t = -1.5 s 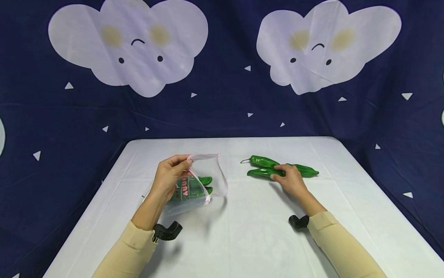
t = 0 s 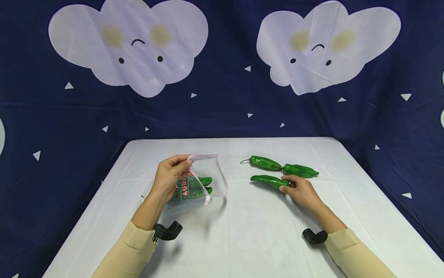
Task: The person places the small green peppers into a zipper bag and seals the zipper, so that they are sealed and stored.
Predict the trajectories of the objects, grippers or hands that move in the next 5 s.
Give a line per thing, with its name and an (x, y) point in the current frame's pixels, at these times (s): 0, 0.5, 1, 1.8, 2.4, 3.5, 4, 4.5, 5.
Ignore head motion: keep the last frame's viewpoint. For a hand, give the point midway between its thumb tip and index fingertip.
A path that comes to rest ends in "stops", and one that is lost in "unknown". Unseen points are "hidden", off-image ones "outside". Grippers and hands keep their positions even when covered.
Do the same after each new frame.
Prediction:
green pepper: (271, 181) (265, 180) (253, 180) (233, 182) (224, 180) (208, 177) (203, 177) (197, 175) (190, 175)
right hand: (281, 182) (276, 182) (266, 182) (244, 183) (235, 181) (219, 177) (213, 176) (208, 173) (204, 172)

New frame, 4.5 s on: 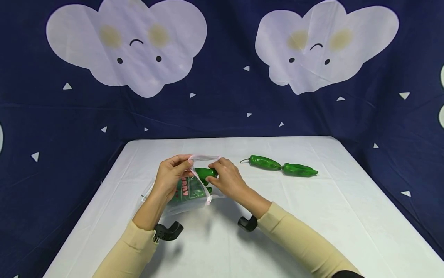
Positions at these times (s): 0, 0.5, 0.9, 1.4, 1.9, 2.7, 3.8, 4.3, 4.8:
green pepper: (196, 175) (189, 175) stops
right hand: (208, 173) (204, 172) (207, 174) (220, 173) (236, 168) (271, 164) (300, 164) (306, 166) (306, 169)

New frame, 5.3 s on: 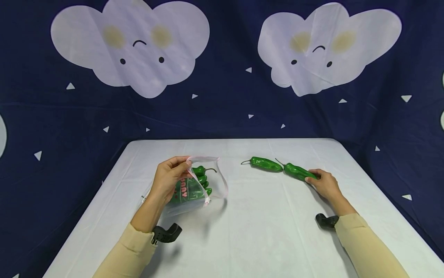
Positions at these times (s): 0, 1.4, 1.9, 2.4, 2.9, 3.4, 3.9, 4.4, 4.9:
green pepper: (300, 173) (293, 172) (282, 173) (272, 178) (258, 181) (241, 181) (228, 182) (217, 182) (210, 183)
right hand: (309, 174) (301, 173) (290, 175) (280, 179) (265, 181) (248, 180) (234, 180) (224, 179) (217, 179)

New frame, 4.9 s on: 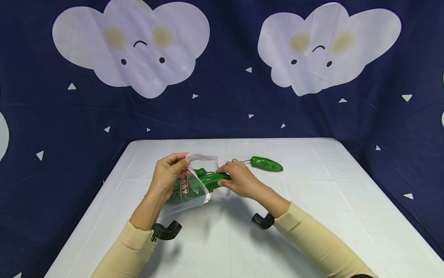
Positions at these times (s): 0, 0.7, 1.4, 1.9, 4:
green pepper: (210, 182) (201, 185) (189, 191) hidden hidden
right hand: (217, 179) (208, 181) (204, 181) (211, 178) (271, 159)

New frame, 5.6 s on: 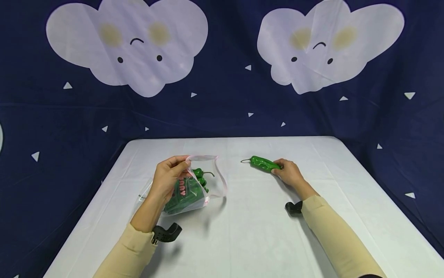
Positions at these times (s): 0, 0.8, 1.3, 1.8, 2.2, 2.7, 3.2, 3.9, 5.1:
green pepper: (266, 164) (267, 168) (267, 170) (263, 173) (255, 175) (244, 178) (233, 179) (216, 180) (199, 182)
right hand: (275, 166) (275, 169) (275, 172) (271, 176) (264, 177) (253, 180) (243, 180) (222, 180) (203, 180)

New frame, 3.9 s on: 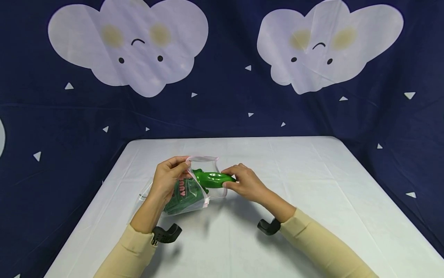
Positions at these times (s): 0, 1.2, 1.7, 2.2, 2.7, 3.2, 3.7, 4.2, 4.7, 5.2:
green pepper: (216, 180) (199, 182) (193, 183) hidden hidden hidden hidden hidden hidden hidden
left hand: (190, 161) (191, 161) (191, 162) (192, 162) (195, 164) (199, 167) (206, 171) (211, 176) (215, 180) (214, 183)
right hand: (222, 180) (204, 180) (199, 181) (202, 181) (212, 181) (225, 182) (232, 182) (236, 185) (238, 187) (239, 191)

